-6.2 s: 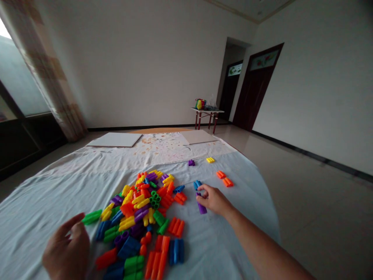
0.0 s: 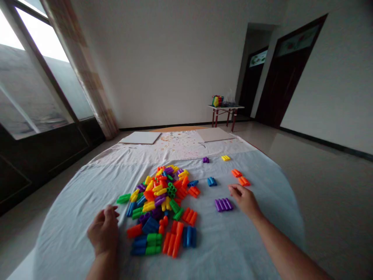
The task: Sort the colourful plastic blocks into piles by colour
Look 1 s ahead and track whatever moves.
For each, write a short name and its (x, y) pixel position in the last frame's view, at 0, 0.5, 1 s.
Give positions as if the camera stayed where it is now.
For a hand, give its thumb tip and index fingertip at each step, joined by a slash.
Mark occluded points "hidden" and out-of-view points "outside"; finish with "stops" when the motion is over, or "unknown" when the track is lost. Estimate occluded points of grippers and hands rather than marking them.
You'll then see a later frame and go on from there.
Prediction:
right hand: (231, 187)/(228, 188) (182, 195)/(178, 196) (152, 237)/(145, 223)

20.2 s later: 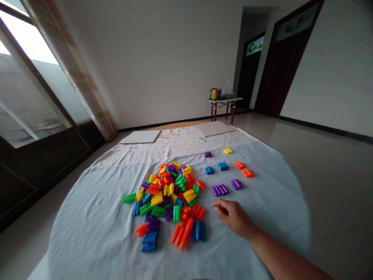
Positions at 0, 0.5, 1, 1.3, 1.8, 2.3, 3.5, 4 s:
blue three-tube block: (199, 231) (199, 231) (199, 231) (199, 231) (207, 222) (212, 225) (210, 166) (209, 167)
right hand: (216, 208)/(211, 209) (216, 208)/(211, 208) (216, 209)/(212, 208) (209, 223)/(205, 214) (207, 238)/(204, 218) (219, 236)/(211, 222) (213, 171)/(205, 163) (212, 172)/(203, 165)

